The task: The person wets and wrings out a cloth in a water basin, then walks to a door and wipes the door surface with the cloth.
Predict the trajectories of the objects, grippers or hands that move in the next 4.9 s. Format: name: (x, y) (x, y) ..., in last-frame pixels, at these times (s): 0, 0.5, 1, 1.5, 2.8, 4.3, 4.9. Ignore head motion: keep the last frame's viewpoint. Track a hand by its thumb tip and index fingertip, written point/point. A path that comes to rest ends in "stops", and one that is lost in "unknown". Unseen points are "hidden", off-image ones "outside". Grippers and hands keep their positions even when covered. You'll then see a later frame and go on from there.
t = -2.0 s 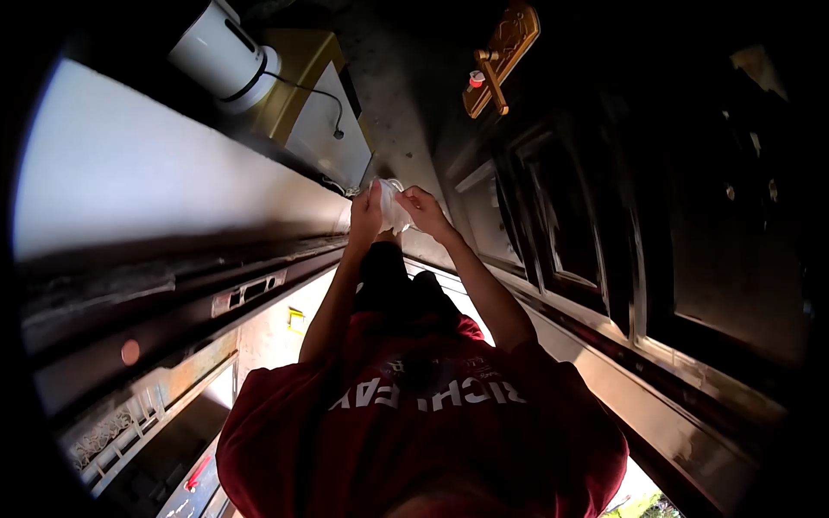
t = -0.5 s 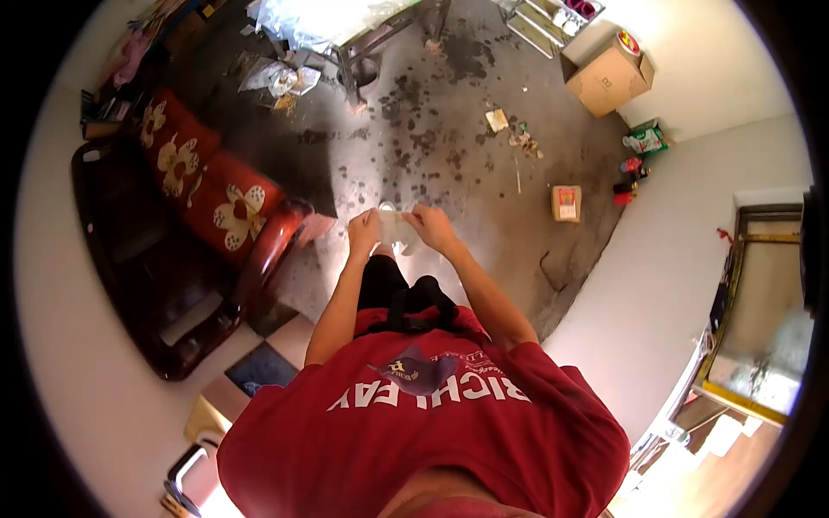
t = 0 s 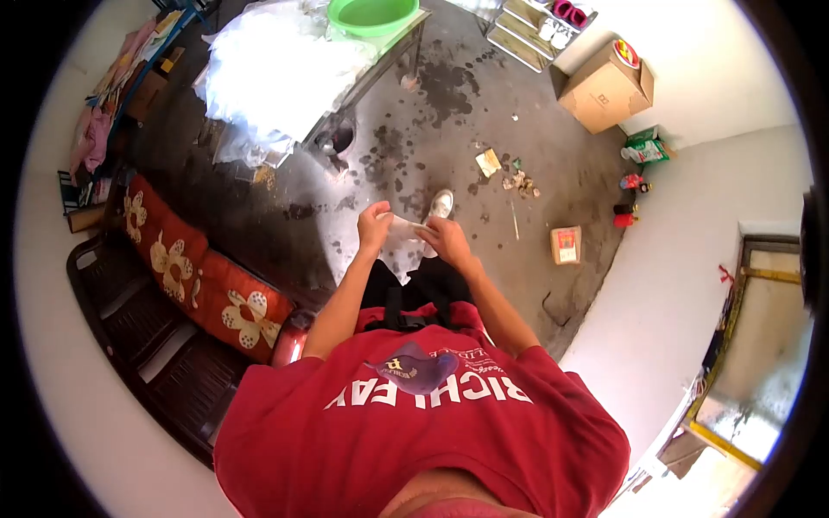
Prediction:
white cloth: (405, 233) (408, 76) (374, 0) (364, 20) (373, 19) (367, 26) (375, 30)
left hand: (389, 214)/(387, 204) (389, 70)/(389, 70) outside/(358, 0) (365, 30)/(364, 33) (362, 20)/(369, 21) (360, 34)/(361, 43) (369, 34)/(364, 41)
right hand: (417, 232)/(428, 229) (425, 74)/(432, 71) outside (385, 32)/(376, 22) (376, 7)/(377, 10) (384, 34)/(376, 28) (379, 24)/(380, 23)

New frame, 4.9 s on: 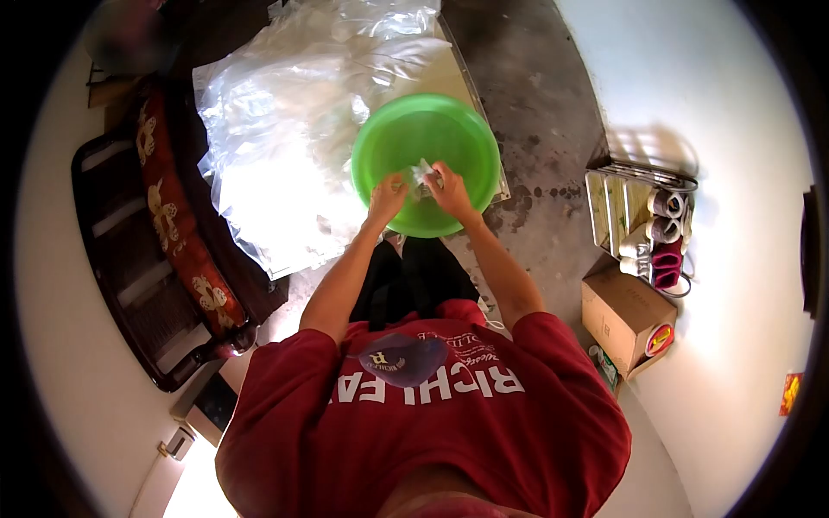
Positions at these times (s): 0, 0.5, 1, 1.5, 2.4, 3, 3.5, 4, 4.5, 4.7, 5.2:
white cloth: (418, 179) (437, 169) (425, 166) (410, 170) (430, 178) (431, 157) (439, 151) (434, 167) (415, 166) (423, 165) (428, 173)
left hand: (407, 183)/(400, 177) (420, 166)/(413, 158) (408, 180)/(402, 180) (399, 198)/(400, 195) (408, 163)/(411, 168) (421, 145)/(428, 156) (434, 140)/(437, 152) (427, 149)/(425, 156) (400, 176)/(400, 178) (399, 180)/(399, 181) (409, 159)/(411, 163)
right hand: (426, 182)/(432, 173) (456, 160)/(454, 153) (447, 180)/(444, 172) (422, 195)/(411, 179) (449, 177)/(442, 176) (429, 162)/(439, 160) (439, 156)/(443, 164) (445, 157)/(449, 165) (424, 189)/(420, 166) (428, 187)/(429, 166) (430, 173)/(433, 164)

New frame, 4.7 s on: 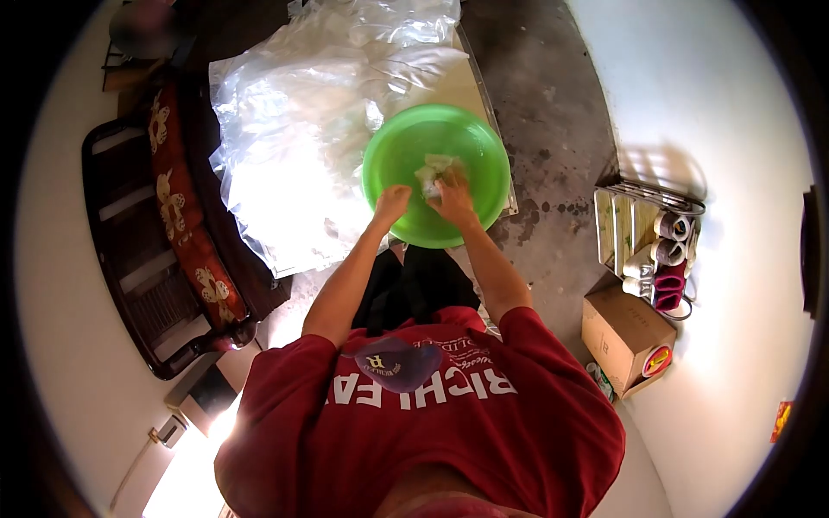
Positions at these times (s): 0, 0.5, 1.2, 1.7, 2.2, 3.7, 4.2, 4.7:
white cloth: (434, 175) (437, 184) (452, 167) (451, 170) (450, 172) hidden (447, 177) (456, 229)
left hand: (409, 188)/(408, 189) (420, 168)/(421, 173) (442, 159)/(451, 168) (447, 155)/(453, 167) (423, 172)/(421, 172) (442, 157)/(453, 165) (434, 155)/(443, 168) (464, 215)/(463, 212)
right hand: (437, 198)/(439, 176) (440, 185)/(444, 176) (452, 168)/(460, 176) (460, 162)/(458, 175) (453, 175)/(458, 170) (453, 165)/(460, 172) (457, 181)/(468, 172) (470, 401)/(471, 395)

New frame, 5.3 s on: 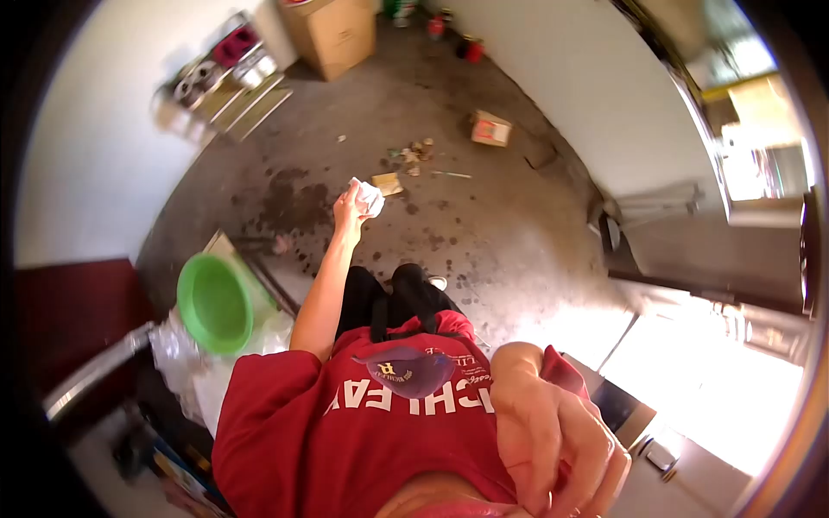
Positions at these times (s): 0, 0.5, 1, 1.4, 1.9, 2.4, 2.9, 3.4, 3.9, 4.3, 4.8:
white cloth: (369, 198) (524, 212) (606, 247) (650, 297) (667, 329) (675, 344) (675, 359) (694, 346) (710, 336) stops
dark panelled door with brass handle: (700, 293) (700, 293) (700, 293) (700, 293) (700, 293) (733, 318) (718, 304) (713, 283) (713, 282) (712, 312) (736, 327)
left hand: (356, 183)/(363, 190) (530, 194)/(525, 201) (617, 240)/(608, 244) (645, 293)/(638, 294) (675, 324)/(673, 323) (712, 325)/(717, 320) (711, 322)/(709, 319) (713, 315)/(710, 314) (713, 321)/(708, 324) (706, 348)/(702, 353) (718, 353)/(715, 357)
right hand: (588, 506)/(552, 512) (683, 421)/(700, 372) (739, 311)/(740, 292) (660, 304)/(659, 303) (664, 329)/(662, 332) (676, 346)/(672, 348) (676, 360)/(672, 362) (696, 347)/(691, 349) (712, 339)/(708, 335) stops

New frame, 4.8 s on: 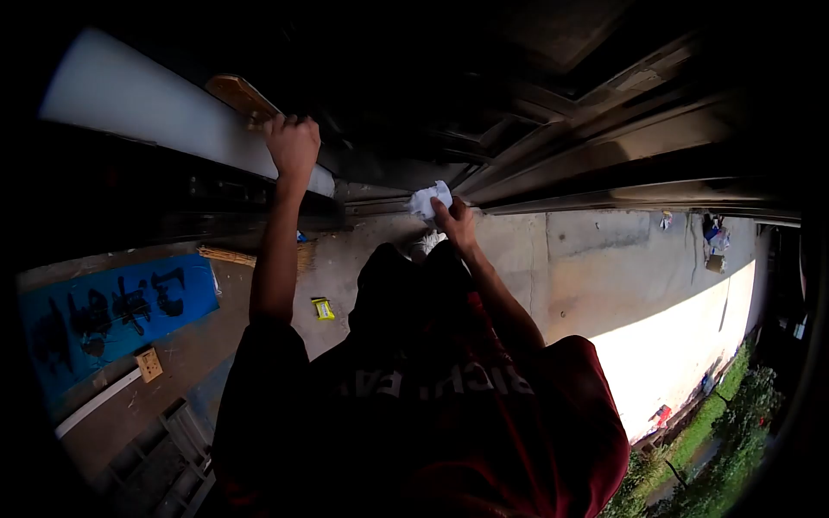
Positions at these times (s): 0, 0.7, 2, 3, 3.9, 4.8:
white cloth: (430, 202) (431, 269) (375, 291) (387, 290) (389, 290) (258, 207)
dark panelled door with brass handle: (421, 91) (432, 129) (443, 118) stops
left hand: (306, 116)/(301, 129) (326, 172)/(315, 174) (375, 283)/(376, 279) (388, 282)/(387, 278) (384, 287)/(376, 284) (249, 216)/(249, 227)
right hand: (435, 200)/(440, 210) (437, 269)/(444, 273) outside outside (432, 281)/(426, 272) (265, 208)/(274, 201)

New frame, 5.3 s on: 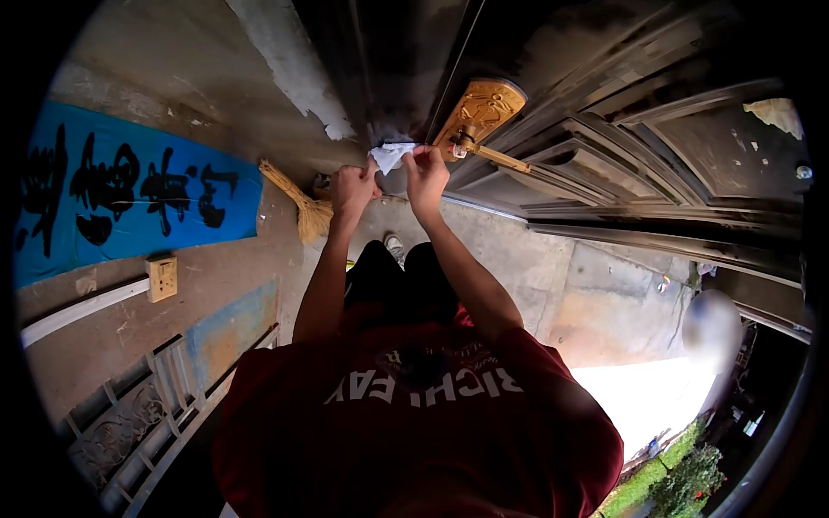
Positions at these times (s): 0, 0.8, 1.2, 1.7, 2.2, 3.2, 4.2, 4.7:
white cloth: (390, 155) (393, 169) (396, 181) (394, 169) (398, 187) (406, 180) (448, 153) (426, 154)
left hand: (375, 167)/(374, 181) (390, 174)/(382, 178) (393, 186)/(388, 189) (385, 172)/(387, 176) (392, 191)/(387, 193) (404, 184)/(399, 189) (443, 156)/(437, 163) (423, 165)/(424, 166)
right hand: (408, 155)/(417, 155) (399, 173)/(407, 172) (400, 185)/(405, 184) (396, 174)/(403, 175) (400, 191)/(403, 190) (411, 182)/(413, 182) (453, 158)/(456, 160) (422, 163)/(426, 154)

